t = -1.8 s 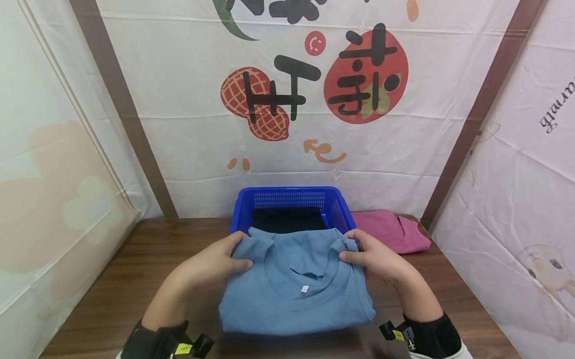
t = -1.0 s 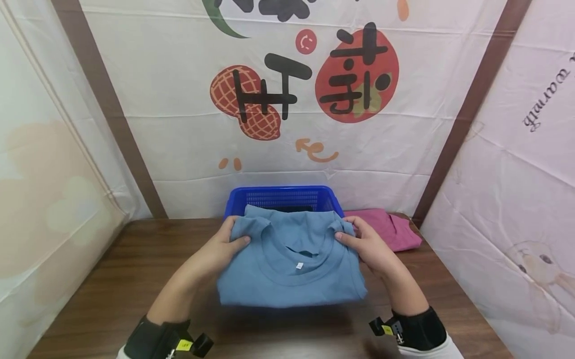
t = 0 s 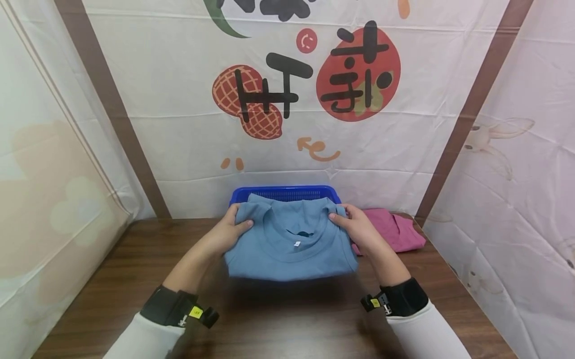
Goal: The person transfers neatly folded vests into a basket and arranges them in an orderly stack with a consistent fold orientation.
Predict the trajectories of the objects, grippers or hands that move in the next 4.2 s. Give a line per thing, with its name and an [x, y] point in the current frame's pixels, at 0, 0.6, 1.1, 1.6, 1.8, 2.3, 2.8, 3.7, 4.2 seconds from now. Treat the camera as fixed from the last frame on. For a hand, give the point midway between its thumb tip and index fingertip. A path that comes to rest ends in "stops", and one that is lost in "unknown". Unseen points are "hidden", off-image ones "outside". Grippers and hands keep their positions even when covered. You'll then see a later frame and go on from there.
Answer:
folded light blue vest: [291, 238] [292, 225] [290, 216] [290, 213] [290, 212] [289, 210] [289, 214] stops
left hand: [238, 212] [239, 203] [237, 197] [238, 193] [238, 192] [238, 190] [238, 194] stops
right hand: [320, 211] [316, 198] [314, 190] [314, 189] [313, 188] [312, 187] [311, 194] stops

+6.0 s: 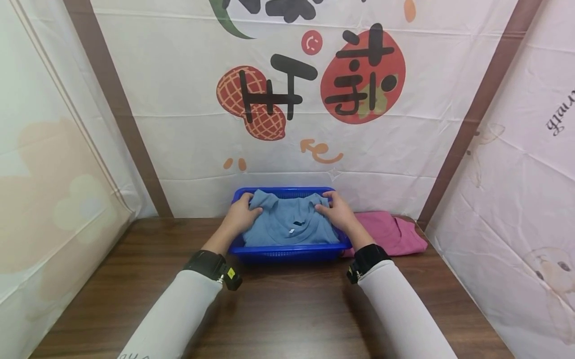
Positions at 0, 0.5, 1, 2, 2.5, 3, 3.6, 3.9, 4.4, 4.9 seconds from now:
right hand: [308, 200] [307, 200] [310, 204] [307, 210] [306, 212] [305, 213] [305, 216] [305, 218] stops

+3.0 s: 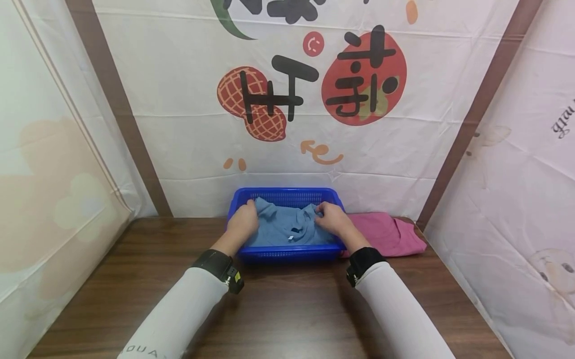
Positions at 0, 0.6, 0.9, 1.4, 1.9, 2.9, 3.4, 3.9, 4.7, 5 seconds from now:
left hand: [240, 208] [240, 207] [239, 207] [238, 209] [239, 209] [244, 223] [245, 230] [245, 232] [276, 232] [293, 239]
right hand: [304, 214] [304, 217] [305, 219] [305, 220] [305, 223] [307, 226] [307, 228] [307, 229] [309, 221] [315, 221]

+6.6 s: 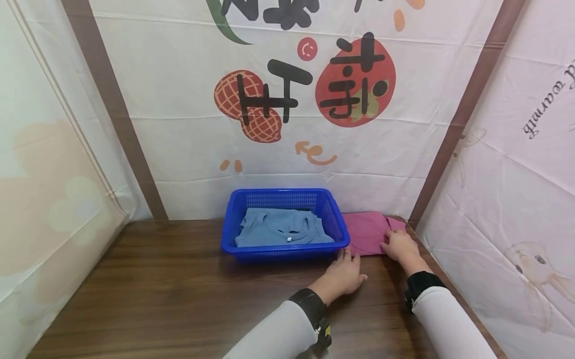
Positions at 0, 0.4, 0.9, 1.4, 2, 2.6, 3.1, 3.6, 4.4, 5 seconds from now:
folded pink vest: [373, 233] [374, 235] [373, 237] [375, 241] [377, 248] [379, 256] [381, 263] [382, 270] [382, 281] [378, 285]
left hand: [348, 264] [347, 261] [345, 263] [342, 262] [343, 266] [343, 274] [343, 283] [347, 293] [351, 306] [348, 311]
right hand: [372, 239] [373, 240] [373, 240] [375, 246] [380, 253] [384, 262] [387, 269] [390, 277] [393, 288] [390, 292]

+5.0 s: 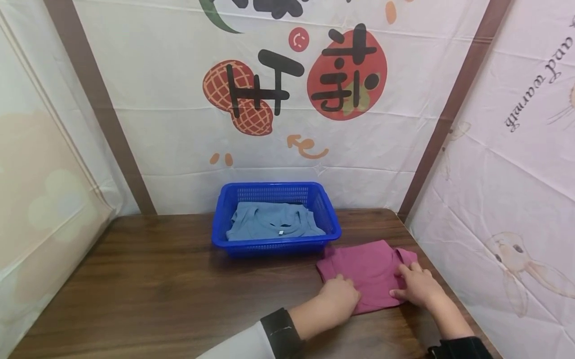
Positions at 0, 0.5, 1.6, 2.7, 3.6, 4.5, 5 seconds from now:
folded pink vest: [369, 276] [364, 279] [345, 284] [318, 288] [299, 292] [281, 295] [284, 296]
left hand: [340, 302] [328, 307] [305, 312] [272, 316] [250, 319] [229, 318] [233, 316]
right hand: [380, 283] [374, 284] [356, 289] [331, 298] [317, 302] [302, 304] [318, 281]

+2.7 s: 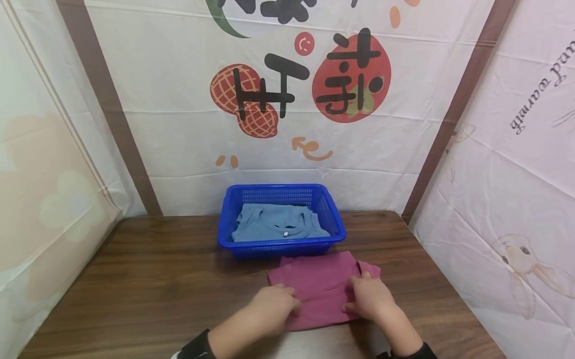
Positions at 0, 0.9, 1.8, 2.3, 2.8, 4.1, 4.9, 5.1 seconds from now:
folded pink vest: [323, 289] [304, 292] [287, 295] stops
left hand: [277, 316] [255, 319] [236, 317] [239, 315] [232, 292] stops
right hand: [336, 299] [322, 303] [307, 305] [323, 281] [321, 289] [316, 292] stops

